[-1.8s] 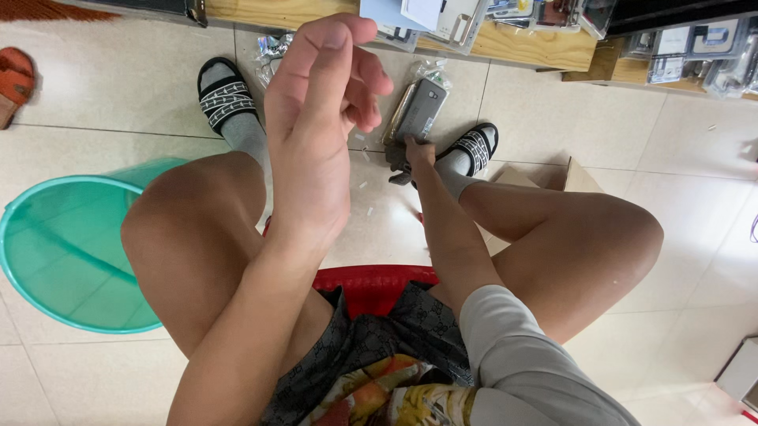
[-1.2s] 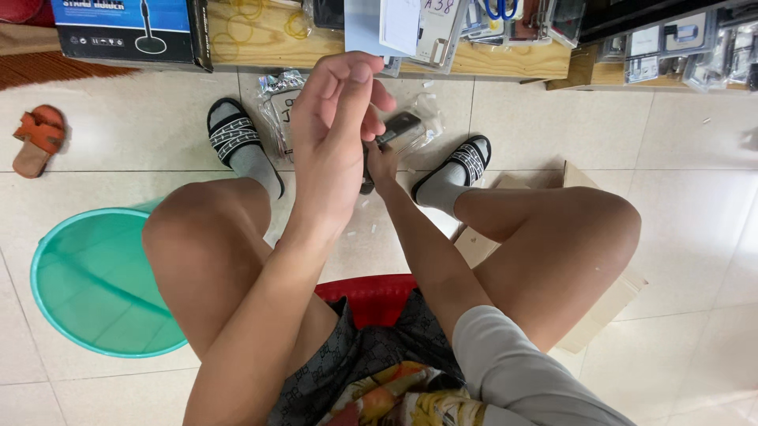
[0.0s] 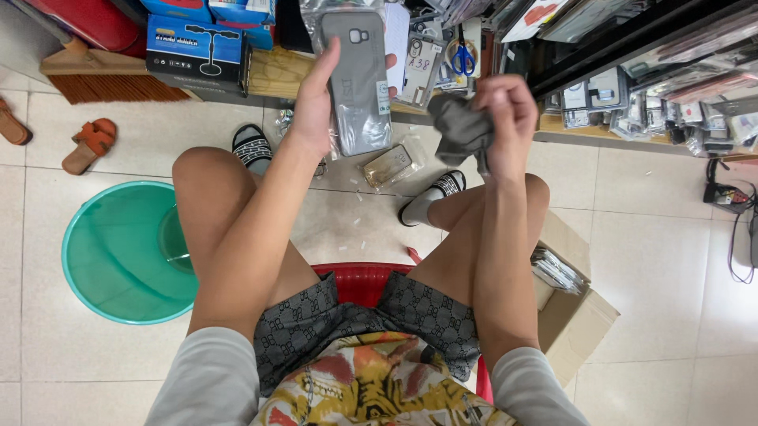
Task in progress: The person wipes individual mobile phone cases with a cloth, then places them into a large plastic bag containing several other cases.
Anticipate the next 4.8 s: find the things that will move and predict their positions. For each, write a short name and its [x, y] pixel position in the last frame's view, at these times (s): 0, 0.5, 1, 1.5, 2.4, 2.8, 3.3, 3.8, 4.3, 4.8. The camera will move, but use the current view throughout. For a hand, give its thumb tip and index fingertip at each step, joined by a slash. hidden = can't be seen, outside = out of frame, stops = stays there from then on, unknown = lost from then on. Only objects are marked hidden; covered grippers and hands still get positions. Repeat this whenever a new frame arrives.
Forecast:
gray phone case in clear sleeve: [356, 83] [377, 98] [392, 142] [381, 105] [388, 145] [386, 157] [387, 163] [386, 155] [381, 147] [364, 152]
gray cleaning cloth: [459, 128] [375, 119] [418, 86] [366, 156] [437, 91] [412, 89] [410, 100] [433, 99] [435, 110] [403, 89]
left hand: [337, 40]/[378, 32] [325, 63]/[397, 80] [397, 108]/[423, 100] [351, 63]/[403, 60] [401, 117]/[412, 84] [398, 121]/[405, 69] [407, 124]/[418, 105] [397, 121]/[404, 71] [387, 111]/[398, 61] [384, 100]/[360, 45]
right hand: [494, 92]/[482, 96] [364, 128]/[370, 105] [422, 66]/[425, 76] [355, 146]/[364, 152] [451, 64]/[449, 72] [404, 73]/[411, 80] [399, 92]/[407, 81] [429, 82]/[430, 71] [439, 78]/[435, 74] [468, 72]/[403, 59]

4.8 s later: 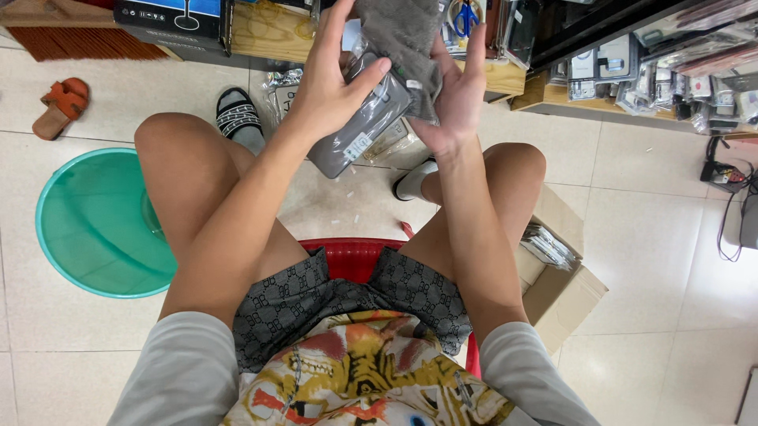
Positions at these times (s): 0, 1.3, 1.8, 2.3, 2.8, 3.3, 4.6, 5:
gray phone case in clear sleeve: [361, 118] [357, 124] [356, 121] [352, 123] [354, 125] [350, 125] [338, 109] [323, 88]
gray cleaning cloth: [405, 47] [405, 49] [399, 46] [398, 41] [403, 53] [404, 55] [404, 107] [406, 86]
left hand: [384, 59]/outside [366, 37]/[365, 65] [374, 42]/[381, 23] [371, 42]/[374, 51] [377, 48]/[365, 75] [373, 44]/[355, 78] [343, 20]/[344, 37] [292, 2]/[287, 32]
right hand: [479, 28]/[406, 11] [379, 53]/[382, 46] [380, 50]/[383, 47] [386, 55]/[381, 39] [391, 43]/[401, 80] [384, 41]/[399, 79] [381, 64]/[385, 79] [424, 43]/[413, 56]

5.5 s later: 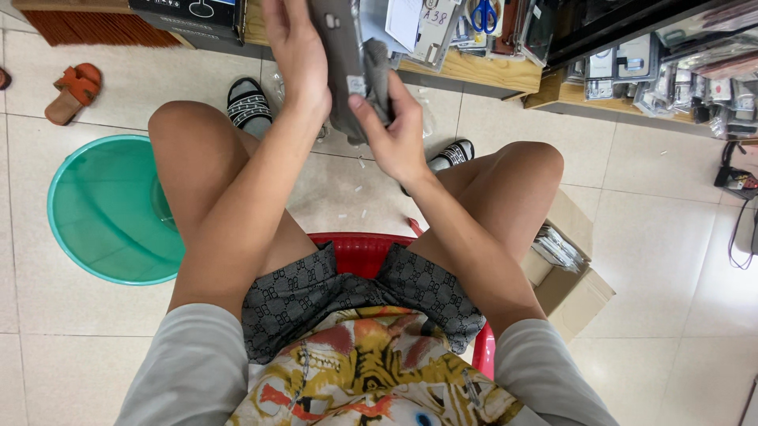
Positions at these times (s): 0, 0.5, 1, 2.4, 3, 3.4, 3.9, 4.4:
gray phone case in clear sleeve: [343, 59] [355, 78] [376, 93] [373, 75] [383, 96] [399, 95] [378, 54] [394, 85]
gray cleaning cloth: [377, 85] [376, 48] [401, 28] [387, 60] [412, 49] [468, 36] [371, 92] [448, 36]
left hand: outside [338, 2]/outside [376, 33]/[420, 19] [370, 12]/[399, 18] [382, 20]/[417, 24] [413, 66]/[420, 15] [360, 3]/[396, 12] [399, 49]/[410, 12]
right hand: [355, 97]/[366, 100] [387, 99]/[380, 53] [398, 58]/[406, 6] [399, 78]/[386, 57] [404, 46]/[406, 32] [473, 8]/[471, 9] [370, 92]/[368, 85] [443, 15]/[438, 7]

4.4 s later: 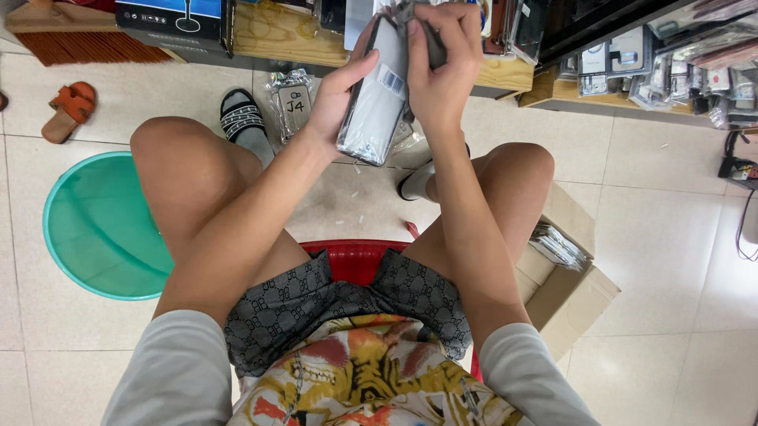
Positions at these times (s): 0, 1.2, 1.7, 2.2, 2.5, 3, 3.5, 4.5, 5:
gray phone case in clear sleeve: [378, 92] [340, 72] [328, 66] [335, 131] hidden hidden hidden hidden hidden
gold glitter phone case in clear sleeve: [387, 130] [387, 130] [387, 130] [387, 130] [387, 130] [387, 130] [387, 130] [362, 46] [329, 16]
gray cleaning cloth: [426, 41] [425, 67] [351, 139] [360, 179] [329, 177] [364, 190] [362, 186] [375, 126] [422, 107]
left hand: [379, 57]/[389, 19] [343, 16]/outside [275, 4]/outside [235, 10]/[221, 26] outside/[236, 22] outside [316, 2]/[330, 21] [347, 14]/outside [338, 7]/outside
right hand: [419, 21]/[414, 13] [416, 54]/[407, 38] [337, 99]/[351, 116] [339, 146]/[347, 149] [307, 140]/[312, 141] [376, 166]/[375, 177] [374, 169]/[377, 177] [376, 88]/[378, 97] [426, 54]/[425, 59]

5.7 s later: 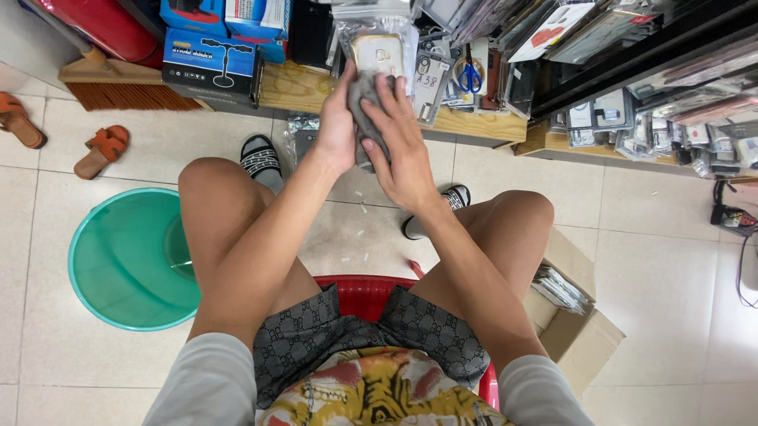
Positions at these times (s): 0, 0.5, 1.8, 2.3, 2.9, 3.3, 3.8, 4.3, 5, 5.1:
gold glitter phone case in clear sleeve: [378, 83] [394, 140] [392, 137] [385, 157] [394, 158] [386, 158] [360, 159] stops
gray cleaning cloth: [368, 116] [411, 75] [505, 83] [413, 105] [447, 99] [489, 96] [424, 99] [416, 117] [414, 125] [412, 125]
left hand: [351, 63]/[381, 74] [398, 111]/[396, 89] [399, 139]/[399, 84] [404, 153]/[413, 108] [409, 150]/[415, 105] [400, 130]/[392, 134] [384, 132]/[342, 140] [385, 99]/[387, 90] [387, 101]/[391, 97] [385, 102]/[391, 97]
right hand: [364, 139]/[363, 104] [414, 94]/[413, 60] [533, 87]/[529, 62] [419, 102]/[405, 86] [460, 74]/[459, 110] [520, 84]/[477, 73] [412, 111]/[418, 91] [394, 109]/[395, 106] [389, 110]/[395, 118] [386, 113]/[385, 106]

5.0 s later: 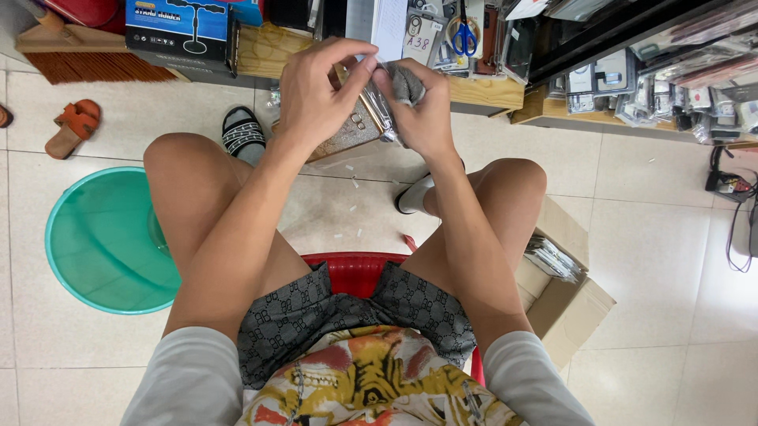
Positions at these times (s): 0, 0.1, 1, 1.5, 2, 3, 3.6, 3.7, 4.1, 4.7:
gold glitter phone case in clear sleeve: [346, 125] [346, 124] [326, 115] [306, 93] [322, 93] [375, 94] [353, 112] [364, 124] [385, 121] [372, 74]
gray cleaning cloth: [404, 88] [402, 88] [391, 106] [397, 101] [370, 129] [409, 83] [360, 72] [379, 61] [430, 57] [360, 120]
left hand: [373, 60]/[378, 55] [371, 62]/[378, 56] [331, 24]/[333, 27] outside/[260, 9] [249, 1]/outside [397, 71]/[375, 14] [335, 49]/[377, 32] [353, 55]/[395, 44] [382, 68]/[416, 49] [339, 38]/[413, 43]
right hand: [376, 71]/[384, 81] [373, 74]/[372, 66] [370, 77]/[381, 95] [416, 73]/[419, 78] [340, 119]/[339, 106] [431, 66]/[396, 48] [351, 102]/[336, 59] [370, 79]/[364, 35] [437, 34]/[440, 15] [367, 128]/[367, 95]

